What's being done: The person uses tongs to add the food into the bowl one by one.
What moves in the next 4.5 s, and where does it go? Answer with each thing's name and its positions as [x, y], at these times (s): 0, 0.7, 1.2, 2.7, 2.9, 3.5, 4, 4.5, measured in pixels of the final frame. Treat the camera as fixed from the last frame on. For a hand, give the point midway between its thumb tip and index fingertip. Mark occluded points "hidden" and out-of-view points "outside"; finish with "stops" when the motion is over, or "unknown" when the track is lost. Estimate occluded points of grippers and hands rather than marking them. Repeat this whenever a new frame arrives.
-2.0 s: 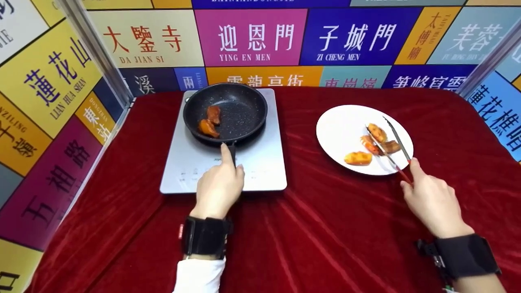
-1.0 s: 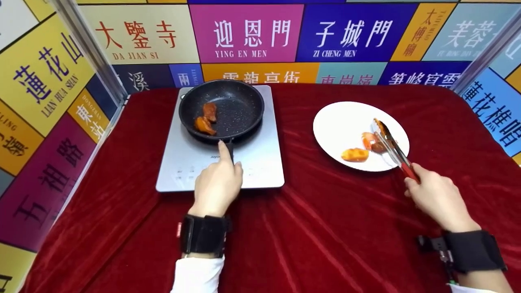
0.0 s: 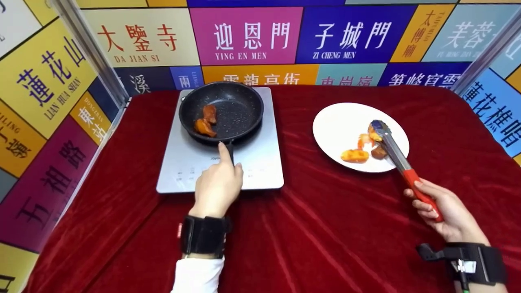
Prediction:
metal tongs with red handles: [400, 160] [395, 161] [384, 156] [312, 146] [306, 146] [286, 148] [277, 143] [268, 136]
golden chicken wing: [375, 133] [370, 130] [356, 122] [275, 108] [268, 109] [249, 114] [241, 111] [233, 107]
right hand: [416, 177] [413, 178] [401, 172] [330, 161] [322, 159] [304, 160] [294, 154] [285, 147]

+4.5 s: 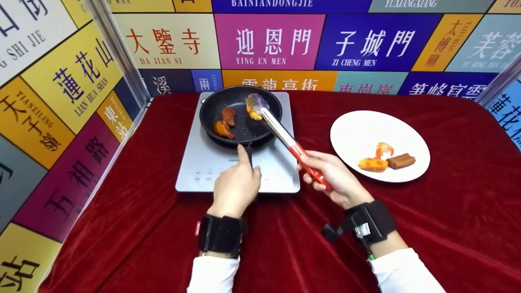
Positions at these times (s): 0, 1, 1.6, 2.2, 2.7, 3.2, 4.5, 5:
metal tongs with red handles: [287, 141] [273, 124] [265, 120] [264, 120] [261, 122] [257, 127] [283, 146] [292, 154]
golden chicken wing: [254, 111] [244, 106] [238, 107] stops
right hand: [304, 153] [287, 131] [280, 124] [278, 124] [276, 124] [273, 128] [298, 165] [312, 172]

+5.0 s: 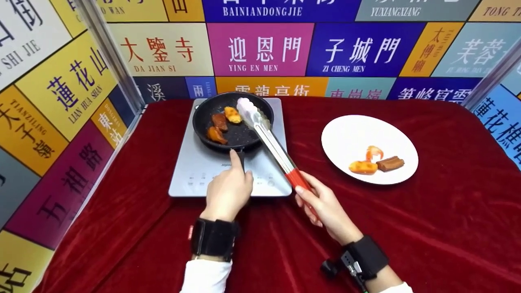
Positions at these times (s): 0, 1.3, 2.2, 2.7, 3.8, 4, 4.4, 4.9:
metal tongs with red handles: [282, 158] [338, 165] [376, 180] [388, 192] [407, 202] [404, 197] [399, 196] [398, 195]
right hand: [302, 175] [357, 183] [395, 193] [408, 205] [429, 214] [425, 210] [419, 209] [419, 208]

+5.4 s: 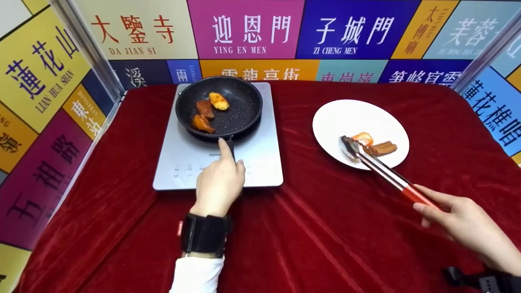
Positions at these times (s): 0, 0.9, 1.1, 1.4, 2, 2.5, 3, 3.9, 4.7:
metal tongs with red handles: [393, 178] [384, 177] [383, 177] [379, 177] [361, 168] [341, 156] [320, 145] [288, 144] [276, 129]
golden chicken wing: [353, 149] [344, 140] [342, 140] [340, 139] [321, 127] [300, 112] [278, 102] [247, 107] [240, 97]
right hand: [418, 191] [408, 196] [407, 198] [402, 195] [383, 186] [363, 175] [344, 166] [309, 157] [296, 142]

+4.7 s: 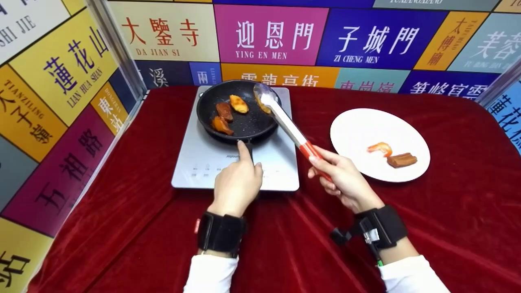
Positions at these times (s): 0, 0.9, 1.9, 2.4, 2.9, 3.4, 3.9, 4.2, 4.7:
metal tongs with red handles: [296, 135] [290, 126] [290, 132] [295, 142] [312, 137] [336, 148] [362, 160] [372, 167] [394, 178]
golden chicken wing: [263, 102] [249, 126] stops
right hand: [315, 149] [308, 136] [310, 144] [313, 161] [327, 159] [350, 168] [378, 180] [390, 186] [404, 192]

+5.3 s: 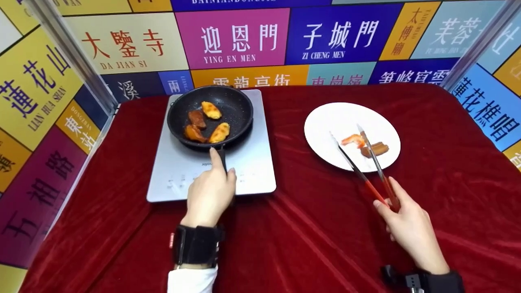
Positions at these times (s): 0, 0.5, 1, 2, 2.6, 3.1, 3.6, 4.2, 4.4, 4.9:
metal tongs with red handles: [373, 175] [372, 171] [368, 168] [365, 168] [368, 167] [364, 168] [353, 169] [347, 161] [347, 157] [325, 147]
orange and white shrimp: [355, 139] [355, 139] [355, 139] [349, 140] [340, 141] [335, 136] [324, 137] [315, 127] [314, 123] [289, 115]
right hand: [383, 182] [384, 178] [380, 179] [379, 182] [384, 184] [381, 186] [371, 186] [366, 180] [365, 176] [343, 165]

